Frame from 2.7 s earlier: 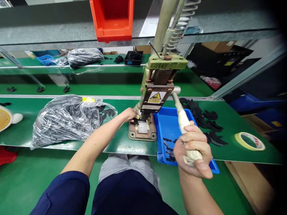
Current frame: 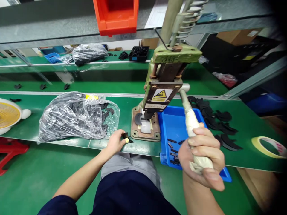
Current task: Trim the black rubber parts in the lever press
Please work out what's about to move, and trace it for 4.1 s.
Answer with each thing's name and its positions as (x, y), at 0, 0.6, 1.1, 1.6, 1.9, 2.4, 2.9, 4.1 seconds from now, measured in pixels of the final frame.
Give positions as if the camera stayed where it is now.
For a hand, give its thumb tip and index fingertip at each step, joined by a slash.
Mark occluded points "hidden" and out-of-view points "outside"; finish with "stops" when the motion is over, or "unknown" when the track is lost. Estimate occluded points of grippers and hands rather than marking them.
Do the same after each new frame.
tape-wrapped press lever: (193, 125) (194, 125) (195, 125) (194, 124) (194, 122) (257, 104) (278, 82) (278, 82)
curved black rubber part: (138, 119) (138, 119) (138, 120) (139, 120) (139, 121) (138, 121) (134, 135) (136, 144)
curved black rubber part: (126, 137) (141, 123) (141, 122) (141, 122) (141, 121) (138, 121) (133, 137) (135, 144)
left hand: (126, 140)/(125, 137) (142, 120)/(140, 116) (141, 119)/(140, 116) unknown
right hand: (208, 168)/(192, 155) (208, 167)/(194, 155) (207, 167)/(195, 155) (205, 166)/(195, 156) (207, 167)/(194, 155) (276, 142)/outside (139, 138)/(137, 139) (138, 151)/(133, 154)

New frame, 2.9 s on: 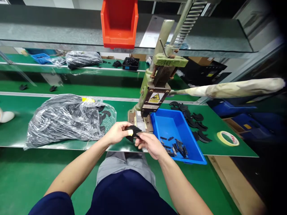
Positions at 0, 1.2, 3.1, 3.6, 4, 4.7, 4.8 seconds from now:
curved black rubber part: (134, 133) (137, 139) (110, 98) (91, 90) stops
curved black rubber part: (134, 133) (137, 139) (110, 99) (91, 91) hidden hidden hidden
small black strip clip: hidden hidden hidden hidden hidden (163, 141) (158, 145)
left hand: (136, 133)/(135, 130) (138, 138)/(142, 135) (110, 103)/(109, 102) (91, 92)/(91, 91) (97, 89)/(94, 87) (146, 136)/(148, 131) (153, 146)/(156, 140)
right hand: (139, 134)/(137, 136) (139, 145)/(135, 149) (168, 144)/(168, 143) unknown

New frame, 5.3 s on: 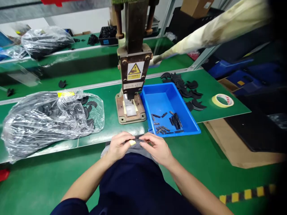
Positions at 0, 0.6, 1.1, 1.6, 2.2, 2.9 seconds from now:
tape-wrapped press lever: (211, 35) (211, 35) (211, 35) (211, 35) (198, 86) (169, 97)
small black strip clip: (138, 139) (134, 140) (123, 107) (125, 100) (127, 102) hidden
left hand: (134, 141)/(136, 139) (131, 143)/(133, 141) (120, 109)/(122, 110) (122, 106)/(127, 104) (122, 107)/(128, 105) (99, 110)/(102, 107)
right hand: (140, 143)/(138, 140) (136, 142)/(134, 141) (150, 132)/(147, 129) (173, 111)/(169, 108) unknown

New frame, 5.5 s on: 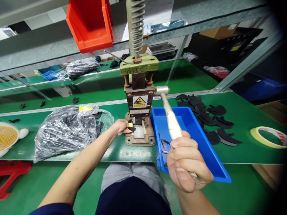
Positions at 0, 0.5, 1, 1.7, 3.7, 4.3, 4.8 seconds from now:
tape-wrapped press lever: hidden hidden (173, 128) (173, 129) hidden (174, 129) (182, 122)
curved black rubber part: hidden hidden hidden (102, 126) (133, 127) stops
left hand: (134, 125)/(129, 125) (134, 125)/(131, 122) (121, 119)/(120, 118) (102, 128)/(104, 125) (135, 125)/(132, 122) (137, 123)/(132, 121) unknown

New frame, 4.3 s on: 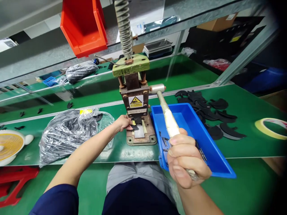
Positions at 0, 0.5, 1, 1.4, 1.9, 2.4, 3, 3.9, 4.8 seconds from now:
tape-wrapped press lever: (172, 127) (175, 121) (180, 112) (190, 95) (175, 95) stops
curved black rubber part: hidden hidden (133, 127) (129, 126) (122, 143) (122, 166) (114, 165) (112, 173) (110, 152)
curved black rubber part: (134, 127) (133, 127) (132, 127) (129, 126) (124, 142) (128, 163) (124, 159) (129, 171) (125, 147)

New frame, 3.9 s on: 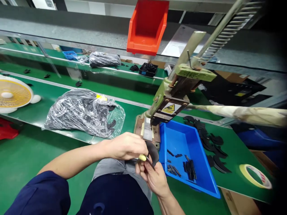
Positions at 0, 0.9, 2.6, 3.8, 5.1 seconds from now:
curved black rubber part: (152, 152) (144, 138) hidden (112, 89) (112, 89)
curved black rubber part: (150, 159) (143, 140) hidden hidden hidden
small black strip clip: hidden hidden hidden (153, 167) (145, 169)
left hand: (146, 157)/(146, 160) (141, 143)/(137, 139) (116, 88)/(112, 86) (146, 167)/(150, 168) (140, 165)/(145, 166)
right hand: (145, 158)/(142, 165) (147, 144)/(146, 143) (168, 156)/(165, 157) (154, 172)/(155, 169) (147, 165)/(141, 165)

